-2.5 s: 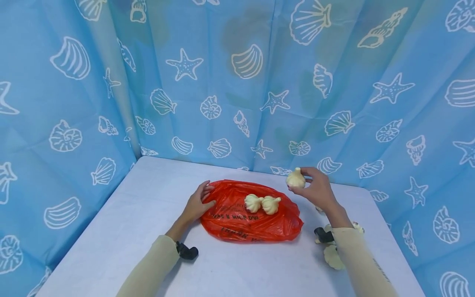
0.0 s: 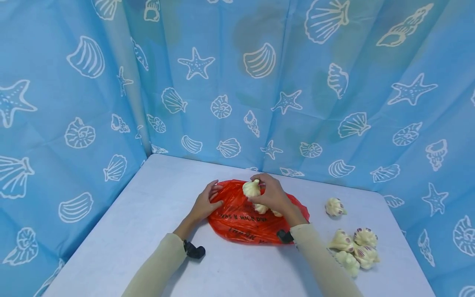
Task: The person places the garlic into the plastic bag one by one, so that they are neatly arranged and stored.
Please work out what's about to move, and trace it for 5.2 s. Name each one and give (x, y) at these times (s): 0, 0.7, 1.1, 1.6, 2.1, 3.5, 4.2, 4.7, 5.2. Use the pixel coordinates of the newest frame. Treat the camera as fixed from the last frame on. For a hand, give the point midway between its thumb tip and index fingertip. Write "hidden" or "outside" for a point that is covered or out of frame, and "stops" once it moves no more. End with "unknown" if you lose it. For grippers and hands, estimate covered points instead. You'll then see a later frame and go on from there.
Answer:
white garlic bulb: (252, 189) (247, 192) (246, 193) (246, 196) (248, 198) stops
right hand: (253, 188) (249, 191) (249, 192) (249, 195) (251, 198) (253, 193) (269, 186) (294, 185) (324, 190)

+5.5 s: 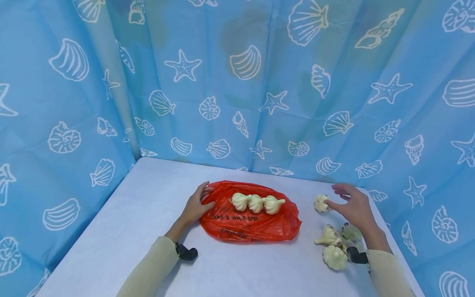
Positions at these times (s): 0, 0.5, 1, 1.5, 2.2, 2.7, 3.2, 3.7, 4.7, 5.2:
white garlic bulb with purple marks: (351, 233) (351, 233) (351, 233) (352, 231) (353, 229) (347, 224) (344, 221) (344, 221) (344, 223) (346, 225)
right hand: (328, 193) (341, 207) (344, 216) (347, 223) (347, 222) (350, 214) (353, 218) (351, 214) (344, 216) (345, 218)

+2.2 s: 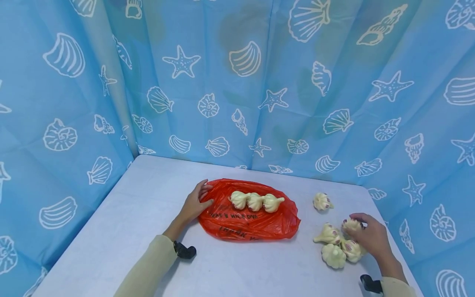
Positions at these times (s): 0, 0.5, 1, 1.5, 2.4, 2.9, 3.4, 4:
white garlic bulb with purple marks: (352, 228) (347, 222) (344, 220) (343, 219) (343, 221) (345, 223) (349, 224) (351, 223)

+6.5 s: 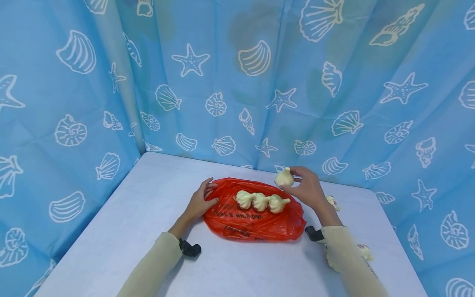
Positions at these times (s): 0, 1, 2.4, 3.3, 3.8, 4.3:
white garlic bulb with purple marks: (284, 178) (236, 182) (224, 196) stops
right hand: (286, 177) (238, 179) (230, 193) (232, 192) (237, 186) (257, 178)

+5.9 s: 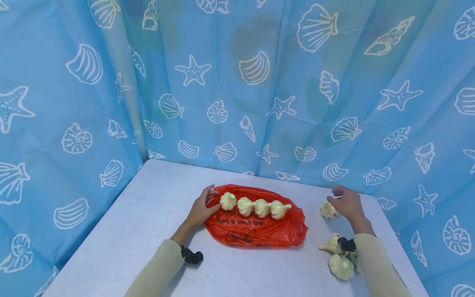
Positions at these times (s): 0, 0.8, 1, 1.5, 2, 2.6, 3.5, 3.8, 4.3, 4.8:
white garlic bulb with purple marks: (329, 210) (327, 211) (325, 209) (327, 215) (325, 214) (325, 214) (332, 220) (333, 214) (332, 209) (331, 208)
right hand: (329, 194) (330, 203) (326, 203) (332, 204) (328, 206) (325, 208) (330, 215) (331, 209) (326, 207) (327, 206)

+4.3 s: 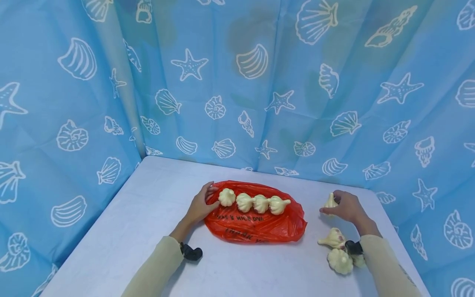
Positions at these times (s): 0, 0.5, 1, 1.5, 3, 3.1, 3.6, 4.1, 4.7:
white garlic bulb with purple marks: (331, 205) (330, 204) (328, 207) (327, 205) (306, 193) (303, 194) (288, 202) (280, 214) (279, 220)
right hand: (325, 202) (326, 201) (327, 204) (326, 202) (307, 192) (303, 193) (289, 200) (281, 211) (280, 217)

